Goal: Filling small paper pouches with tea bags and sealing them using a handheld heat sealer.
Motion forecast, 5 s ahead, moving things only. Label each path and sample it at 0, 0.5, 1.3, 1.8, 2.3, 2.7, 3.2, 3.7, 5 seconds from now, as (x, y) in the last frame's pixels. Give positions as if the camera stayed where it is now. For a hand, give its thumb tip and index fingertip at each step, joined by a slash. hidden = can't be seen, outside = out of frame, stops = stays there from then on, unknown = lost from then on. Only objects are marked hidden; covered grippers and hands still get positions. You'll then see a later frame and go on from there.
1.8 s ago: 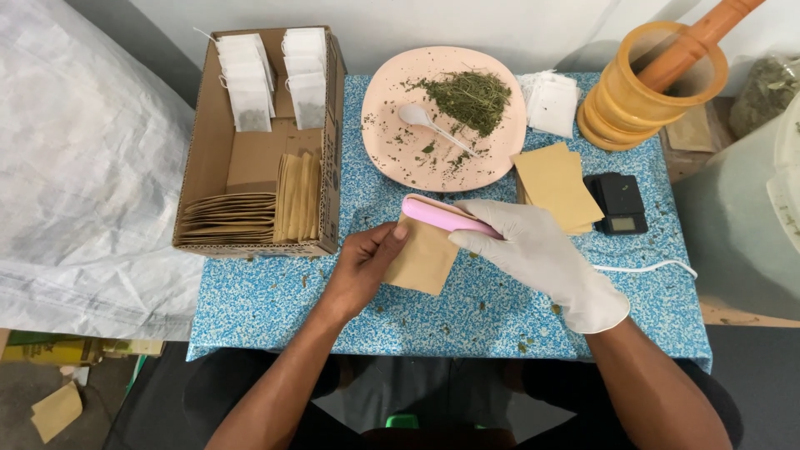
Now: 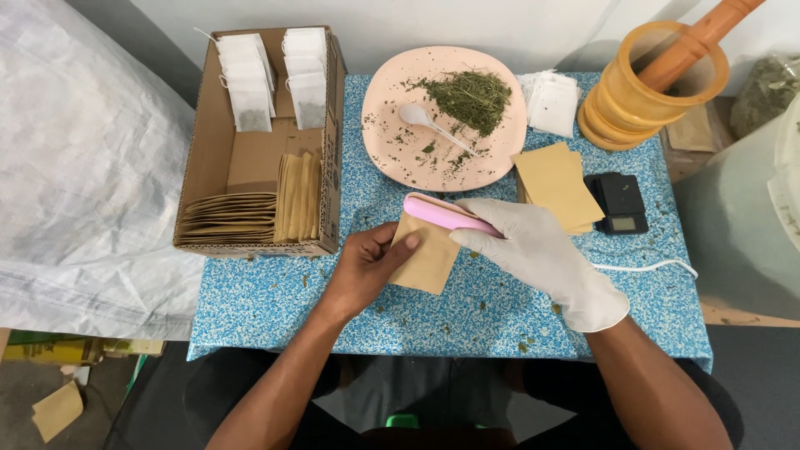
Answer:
pink handheld heat sealer: (454, 217) (454, 216) (454, 217) (455, 216) (454, 216) (454, 217) (455, 217) (455, 216) (502, 202)
brown paper pouch: (426, 250) (427, 250) (427, 249) (427, 249) (427, 250) (427, 249) (428, 250) (427, 250) (399, 217)
left hand: (417, 238)/(431, 233) (417, 239)/(430, 232) (416, 239)/(429, 233) (417, 238)/(431, 233) (417, 238)/(430, 232) (417, 237)/(431, 233) (418, 239)/(431, 235) (416, 237)/(430, 236) (372, 211)/(393, 208)
right hand: (456, 236)/(456, 206) (456, 235)/(455, 205) (455, 236)/(454, 204) (454, 234)/(453, 201) (451, 234)/(449, 203) (450, 234)/(449, 204) (451, 233)/(451, 203) (451, 234)/(450, 203) (493, 232)/(507, 197)

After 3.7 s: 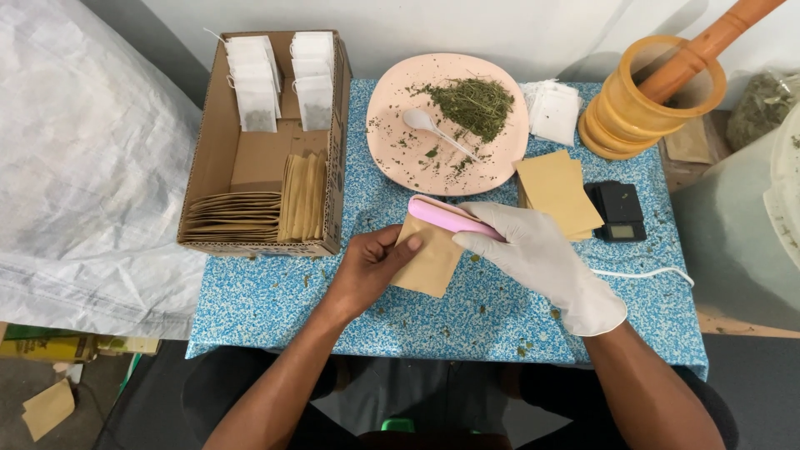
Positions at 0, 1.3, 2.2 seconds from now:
pink handheld heat sealer: (458, 220) (504, 208) (467, 242)
brown paper pouch: (429, 252) (402, 219) (403, 214)
left hand: (419, 240)/(432, 239) (376, 213)/(396, 211) (374, 216)/(393, 207)
right hand: (454, 237)/(453, 207) (495, 236)/(509, 202) (456, 262)/(468, 217)

